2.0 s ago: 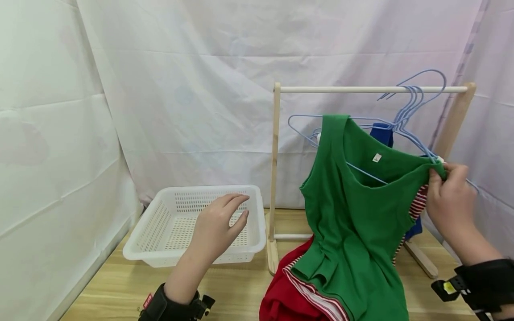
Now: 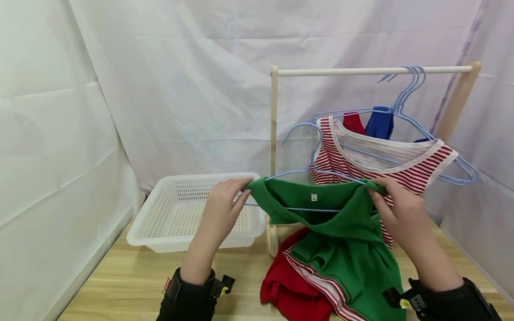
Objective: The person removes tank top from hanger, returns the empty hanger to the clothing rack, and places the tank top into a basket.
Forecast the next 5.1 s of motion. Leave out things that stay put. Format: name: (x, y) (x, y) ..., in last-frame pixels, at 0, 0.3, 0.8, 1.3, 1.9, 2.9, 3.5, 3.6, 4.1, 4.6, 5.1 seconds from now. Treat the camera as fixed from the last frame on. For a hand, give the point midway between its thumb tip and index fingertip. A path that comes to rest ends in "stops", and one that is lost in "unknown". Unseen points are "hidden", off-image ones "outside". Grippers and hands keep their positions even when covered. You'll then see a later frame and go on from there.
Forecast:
green tank top: (341, 239) (336, 239) (334, 242) (334, 243) (332, 243) (333, 243) (333, 240) (333, 240) (333, 240) (334, 242) (329, 243)
light blue wire hanger: (310, 187) (305, 189) (302, 195) (308, 201) (313, 202) (331, 204) (340, 203) (340, 202) (338, 204) (329, 208) (321, 210)
left hand: (251, 187) (246, 190) (242, 189) (247, 195) (245, 198) (247, 198) (237, 195) (237, 195) (237, 197) (249, 201) (263, 206)
right hand: (374, 188) (364, 193) (350, 204) (346, 200) (346, 197) (349, 194) (362, 190) (364, 190) (359, 192) (349, 196) (337, 196)

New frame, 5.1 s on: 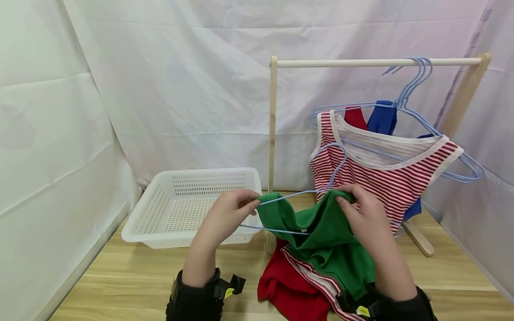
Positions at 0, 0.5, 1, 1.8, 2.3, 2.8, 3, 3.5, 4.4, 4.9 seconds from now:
green tank top: (328, 243) (325, 244) (325, 243) (324, 243) (324, 241) (325, 242) (326, 242) (330, 242) (337, 243) (337, 253)
light blue wire hanger: (320, 209) (317, 209) (312, 209) (308, 207) (304, 203) (291, 195) (287, 193) (279, 188) (268, 176) (272, 177)
left hand: (261, 203) (266, 204) (269, 205) (268, 202) (261, 197) (248, 190) (243, 188) (237, 185) (227, 183) (228, 183)
right hand: (338, 193) (331, 195) (326, 196) (328, 194) (332, 193) (341, 190) (343, 189) (354, 188) (372, 189) (374, 185)

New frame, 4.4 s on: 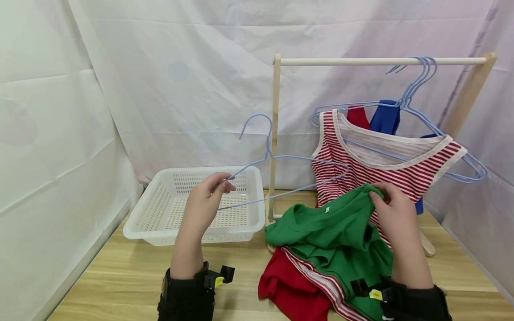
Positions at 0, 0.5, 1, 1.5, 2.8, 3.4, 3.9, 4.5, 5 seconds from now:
green tank top: (339, 243) (337, 253) stops
light blue wire hanger: (271, 175) (274, 176) (281, 180) (282, 181) (331, 166) (370, 137) (391, 120) (353, 126) (341, 123)
right hand: (375, 188) (376, 185) (374, 180) (372, 187) (430, 183) (457, 183) (467, 184) (415, 177) (394, 176)

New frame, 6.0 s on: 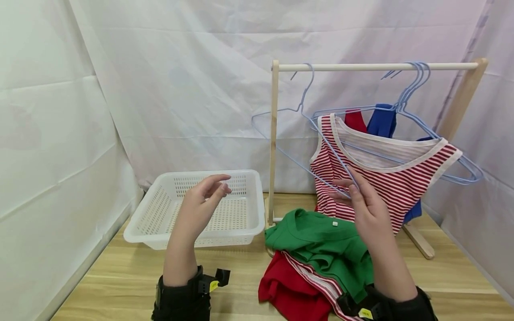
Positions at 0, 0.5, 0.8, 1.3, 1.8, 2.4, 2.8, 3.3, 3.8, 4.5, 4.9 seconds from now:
green tank top: (332, 252) (332, 252) (332, 252) (332, 252) (332, 252) (332, 250) (330, 250) (330, 247) (336, 251) (331, 244) (318, 230)
left hand: (227, 183) (228, 183) (229, 180) (269, 192) (305, 219) (318, 250) (318, 254) (312, 246) (312, 231) (302, 208) (288, 197)
right hand: (352, 178) (356, 178) (362, 178) (335, 198) (327, 209) (325, 216) (321, 217) (320, 215) (328, 207) (336, 203) (332, 205)

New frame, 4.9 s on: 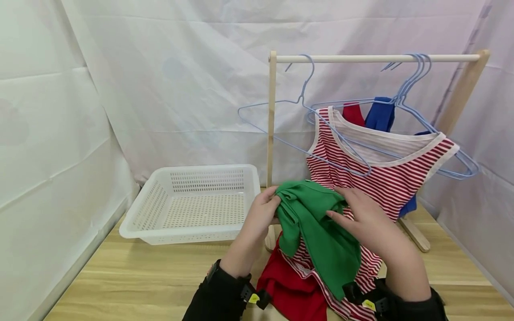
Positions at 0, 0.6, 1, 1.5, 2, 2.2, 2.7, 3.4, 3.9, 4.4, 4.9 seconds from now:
green tank top: (317, 227) (285, 195) (262, 180) (222, 168) (216, 176) (223, 179) (229, 188) (237, 197) (238, 202) stops
left hand: (285, 193) (252, 173) (224, 163) (181, 158) (183, 165) (192, 169) (205, 179) (226, 189) (239, 196) (236, 180) (230, 173)
right hand: (331, 201) (326, 202) (325, 204) (323, 204) (317, 208) (310, 210) (310, 211) (310, 212) (310, 211) (319, 206) (349, 192)

